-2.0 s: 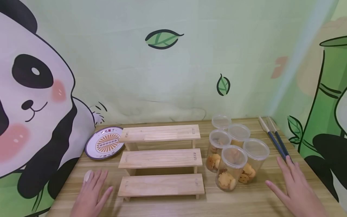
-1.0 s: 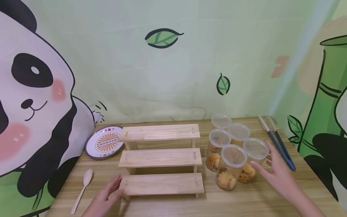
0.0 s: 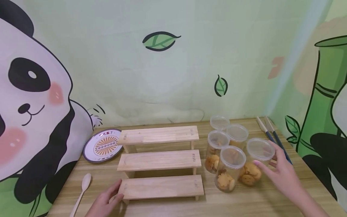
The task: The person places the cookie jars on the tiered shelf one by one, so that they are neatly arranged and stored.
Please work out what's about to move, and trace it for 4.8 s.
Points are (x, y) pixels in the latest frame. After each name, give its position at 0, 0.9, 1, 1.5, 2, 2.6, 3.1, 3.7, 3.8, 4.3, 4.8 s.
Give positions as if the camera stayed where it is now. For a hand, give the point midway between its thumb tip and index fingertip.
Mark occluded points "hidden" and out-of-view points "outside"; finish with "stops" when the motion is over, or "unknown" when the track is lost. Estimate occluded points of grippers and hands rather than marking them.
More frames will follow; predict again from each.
clear lidded cookie jar: (255, 162) (264, 174) (262, 176) (244, 182) (218, 174) (193, 155) (171, 141) (150, 126) (147, 123) (141, 116) (137, 116)
right hand: (252, 147) (259, 157) (257, 160) (239, 165) (216, 157) (192, 139) (170, 125) (150, 110) (148, 107) (140, 100) (136, 100)

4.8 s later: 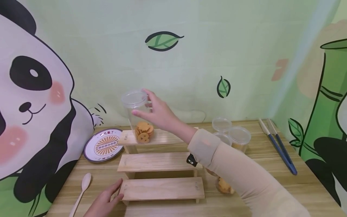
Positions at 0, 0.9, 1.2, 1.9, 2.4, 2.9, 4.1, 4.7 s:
clear lidded cookie jar: (226, 183) (226, 183) (226, 183) (226, 183) (226, 183) (232, 171) (234, 169) (233, 161)
right hand: (138, 100) (146, 91) (159, 98) (206, 139) (226, 151) (228, 155) (230, 154) (229, 146)

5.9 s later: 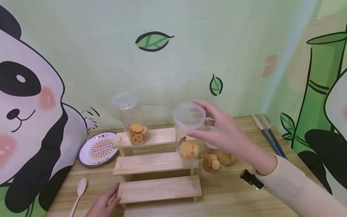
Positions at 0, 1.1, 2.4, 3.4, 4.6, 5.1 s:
clear lidded cookie jar: (189, 132) (172, 114) stops
clear lidded cookie jar: (228, 152) (228, 152) (228, 152) (228, 152) (228, 152) (231, 143)
right hand: (186, 117) (168, 98) (171, 94) (199, 105) (229, 125) (227, 129)

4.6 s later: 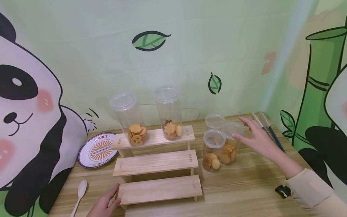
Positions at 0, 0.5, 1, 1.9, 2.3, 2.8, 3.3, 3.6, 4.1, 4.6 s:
clear lidded cookie jar: (230, 144) (230, 143) (230, 144) (234, 143) (237, 147) (238, 154) (227, 162) (217, 165) (196, 166) (175, 165)
right hand: (229, 124) (227, 128) (226, 129) (231, 127) (234, 131) (235, 137) (226, 144) (216, 148) (197, 149) (177, 147)

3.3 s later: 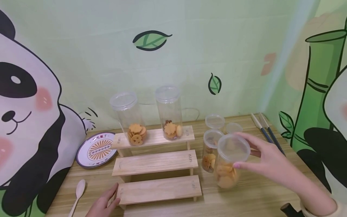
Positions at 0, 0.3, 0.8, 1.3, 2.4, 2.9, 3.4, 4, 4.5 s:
clear lidded cookie jar: (230, 162) (220, 165) (202, 165) (180, 164) (138, 148) (134, 149) stops
right hand: (226, 145) (216, 149) (198, 149) (177, 147) (136, 132) (131, 133) (131, 133) (129, 132) (128, 131)

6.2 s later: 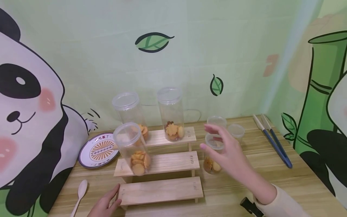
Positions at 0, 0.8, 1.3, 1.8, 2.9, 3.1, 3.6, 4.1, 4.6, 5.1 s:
clear lidded cookie jar: (214, 153) (214, 153) (215, 153) (214, 152) (215, 147) (216, 146) (216, 147) (200, 150) (183, 145) (176, 144)
right hand: (198, 134) (213, 138) (212, 138) (211, 139) (213, 134) (214, 133) (212, 132) (195, 133) (180, 132) (173, 130)

